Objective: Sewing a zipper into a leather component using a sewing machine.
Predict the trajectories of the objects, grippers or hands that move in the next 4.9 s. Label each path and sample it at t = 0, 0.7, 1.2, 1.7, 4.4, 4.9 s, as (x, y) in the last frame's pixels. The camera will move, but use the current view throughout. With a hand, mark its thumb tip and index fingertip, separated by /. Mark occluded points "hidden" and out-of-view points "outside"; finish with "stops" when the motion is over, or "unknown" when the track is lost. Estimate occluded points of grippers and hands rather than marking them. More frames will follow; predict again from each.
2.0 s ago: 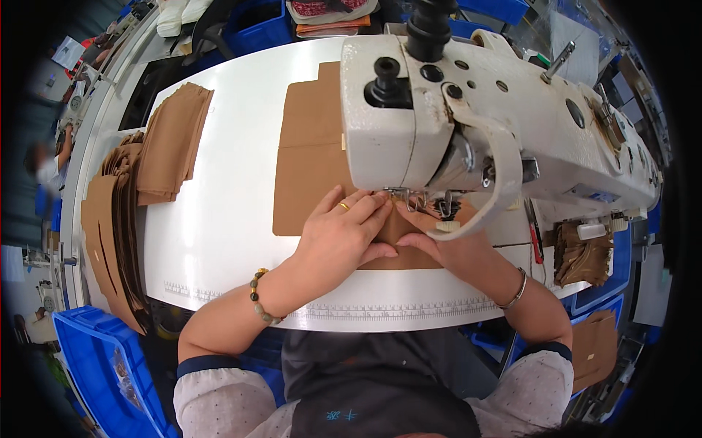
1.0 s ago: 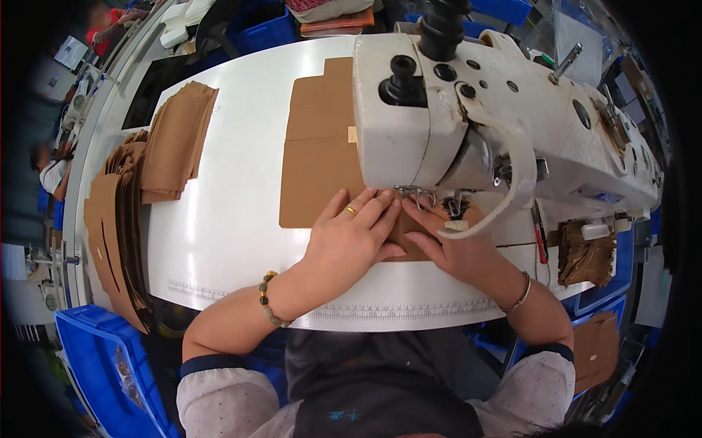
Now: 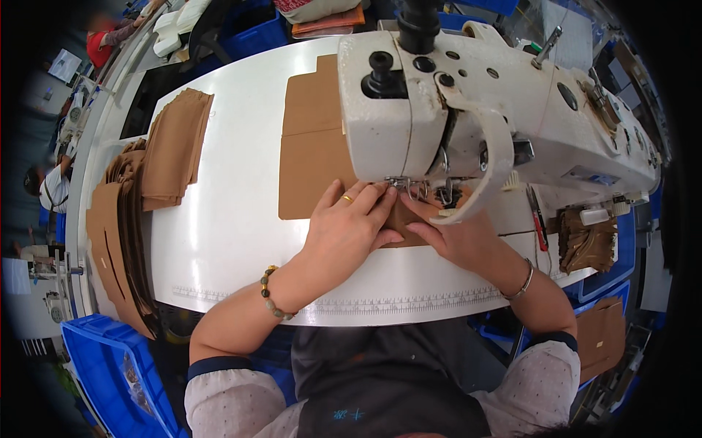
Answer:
brown leather panel with zipper: (360, 163) (363, 155) (362, 154) (361, 153) (435, 191) (434, 190)
left hand: (396, 241)/(389, 193) (404, 237)/(393, 192) (404, 237)/(395, 191) (404, 236)/(393, 192) (417, 229)/(419, 210) (428, 232)/(436, 206)
right hand: (413, 229)/(416, 208) (642, 189)/(643, 184) (651, 190)/(647, 179) (658, 183)/(650, 173) (655, 200)/(653, 182) (464, 193)/(464, 179)

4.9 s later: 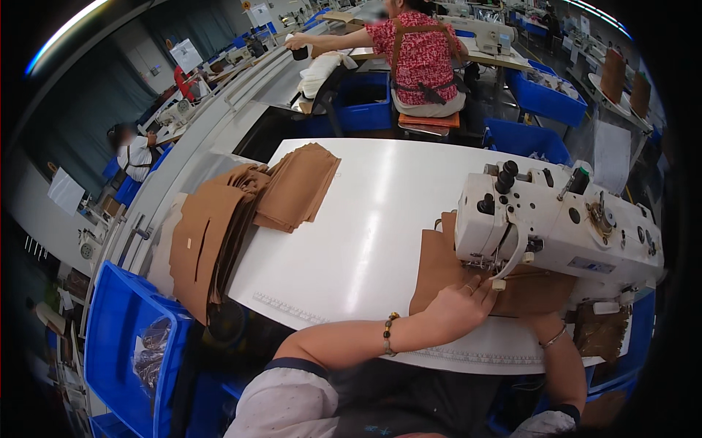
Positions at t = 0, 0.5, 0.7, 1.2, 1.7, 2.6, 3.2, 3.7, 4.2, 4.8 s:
brown leather panel with zipper: (488, 278) (482, 277) (482, 278) (474, 270) (478, 271) (479, 270) (472, 265) (467, 262) (464, 266) (464, 268)
left hand: (477, 306)/(487, 288) (470, 312)/(477, 291) (459, 310)/(466, 289) (442, 299)/(451, 287) (434, 283)/(439, 276) (451, 245)/(457, 216) (456, 235)/(463, 213) (461, 239)/(468, 234) (458, 244)/(466, 235) (462, 247)/(469, 235)
right hand: (508, 286)/(511, 275) (550, 338)/(561, 320) (476, 325)/(479, 297) (479, 303)/(472, 284) (475, 299)/(473, 288) (473, 296)/(472, 281) (488, 294)/(474, 276) (491, 297)/(473, 278) (487, 296)/(469, 281) (484, 295)/(468, 281)

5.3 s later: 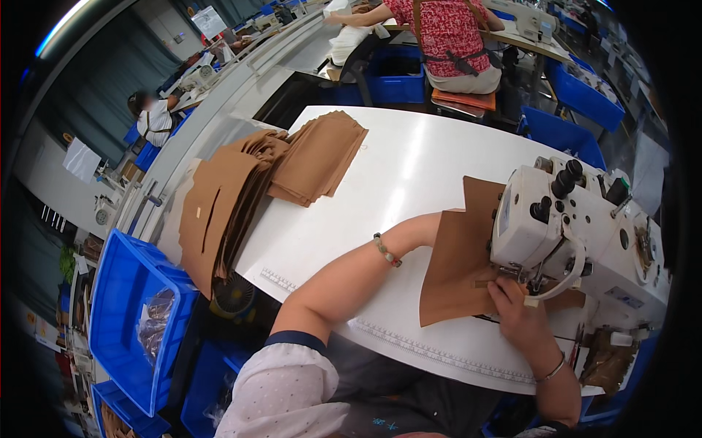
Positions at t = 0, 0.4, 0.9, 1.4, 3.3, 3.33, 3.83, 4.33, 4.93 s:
brown leather panel with zipper: (491, 269) (498, 268) (498, 270) (501, 280) (498, 275) (499, 274) (497, 271) (494, 271) (506, 280)
left hand: (478, 250)/(490, 235) (488, 248)/(496, 231) (486, 244)/(492, 230) (481, 270)/(497, 242) (472, 247)/(478, 233) (472, 250)/(480, 236) (472, 251)/(481, 237) (464, 232)/(473, 215) (459, 309)/(474, 283)
right hand: (504, 302)/(493, 286) (501, 308)/(496, 286) (501, 306)/(496, 286) (502, 310)/(498, 298) (509, 306)/(504, 284) (508, 303)/(504, 283) (503, 308)/(503, 284) (485, 323)/(498, 284) (526, 316)/(522, 294)

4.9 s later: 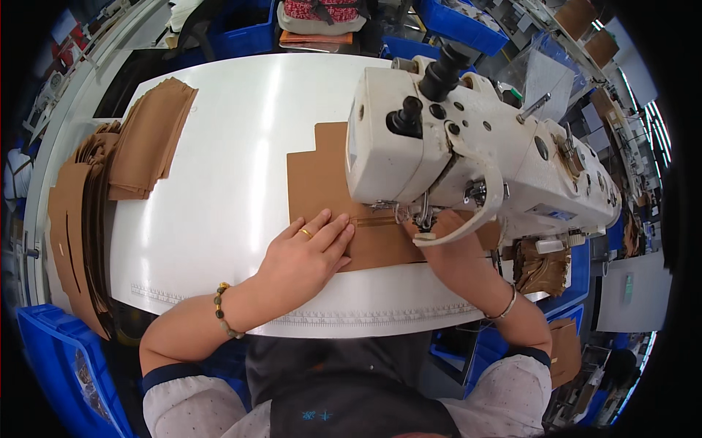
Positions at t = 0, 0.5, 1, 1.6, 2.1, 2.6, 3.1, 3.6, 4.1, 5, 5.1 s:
brown leather panel with zipper: (389, 214) (405, 216) (399, 216) (395, 214) (389, 209) (387, 207) (383, 204) (385, 198) (395, 205) stops
sewing machine handwheel: (615, 204) (615, 204) (615, 204) hidden hidden (630, 194) (620, 208) (612, 212) (604, 216) (622, 210) (622, 210)
left hand: (344, 260)/(351, 228) (354, 257)/(361, 228) (349, 254)/(363, 225) (357, 247)/(353, 227) (358, 254)/(359, 217) (365, 249)/(365, 214) (371, 249)/(368, 213) (374, 247)/(371, 216) (370, 248)/(369, 213) (360, 248)/(362, 211) (359, 249)/(361, 212)
right hand: (427, 246)/(414, 223) (464, 259)/(455, 235) (418, 253)/(402, 227) (410, 264)/(412, 230) (396, 280)/(400, 220) (641, 192)/(639, 188) (627, 220)/(619, 212) unknown

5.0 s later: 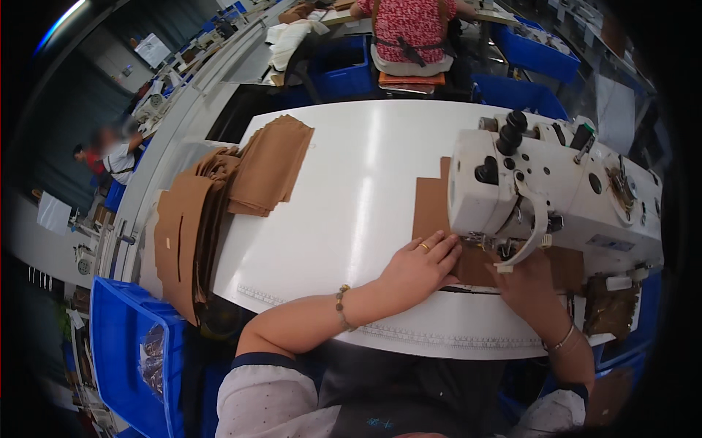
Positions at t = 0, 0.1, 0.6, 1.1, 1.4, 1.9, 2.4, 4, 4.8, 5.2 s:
brown leather panel with zipper: (488, 246) (486, 246) (485, 250) (483, 249) (484, 247) (486, 245) (489, 248) (501, 252) (499, 254) (476, 302)
left hand: (453, 279)/(458, 246) (452, 280)/(457, 247) (449, 284)/(453, 252) (451, 281)/(455, 248) (450, 276)/(455, 247) (450, 273)/(452, 246) (452, 274)/(454, 246) (447, 272)/(449, 251) (515, 286)/(510, 251) (450, 328)/(456, 306)
right hand: (494, 271)/(496, 251) (477, 275)/(476, 253) (477, 270)/(481, 261) (478, 273)/(484, 265) (479, 271)/(485, 272) (482, 267)/(486, 267) unknown

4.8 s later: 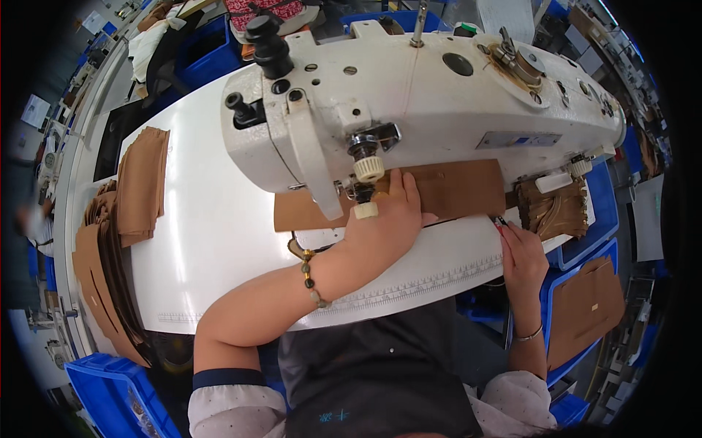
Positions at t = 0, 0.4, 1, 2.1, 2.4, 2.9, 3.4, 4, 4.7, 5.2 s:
brown leather panel with zipper: (389, 188) (377, 250) (373, 249) (372, 243) (375, 242) (376, 241) (376, 241) (374, 251) (373, 249) (371, 245)
sewing machine handwheel: (619, 124) (619, 124) (619, 124) (619, 124) (621, 120) (622, 120) (621, 122) (606, 117) stops
left hand: (422, 218)/(402, 181) (358, 286)/(355, 261) (333, 245)/(326, 210) (345, 255)/(334, 207) (348, 256)/(335, 210) (351, 255)/(336, 207) (351, 255)/(338, 207) (339, 251)/(325, 205) (343, 259)/(332, 211) (342, 255)/(332, 206)
right hand: (506, 236)/(507, 225) (471, 234)/(473, 221) (359, 260)/(362, 220) (443, 233)/(445, 199) (629, 128)/(627, 121) (628, 112)/(629, 110) (630, 133)/(625, 126) (372, 250)/(374, 212) (358, 258)/(351, 211) (358, 256)/(349, 206)

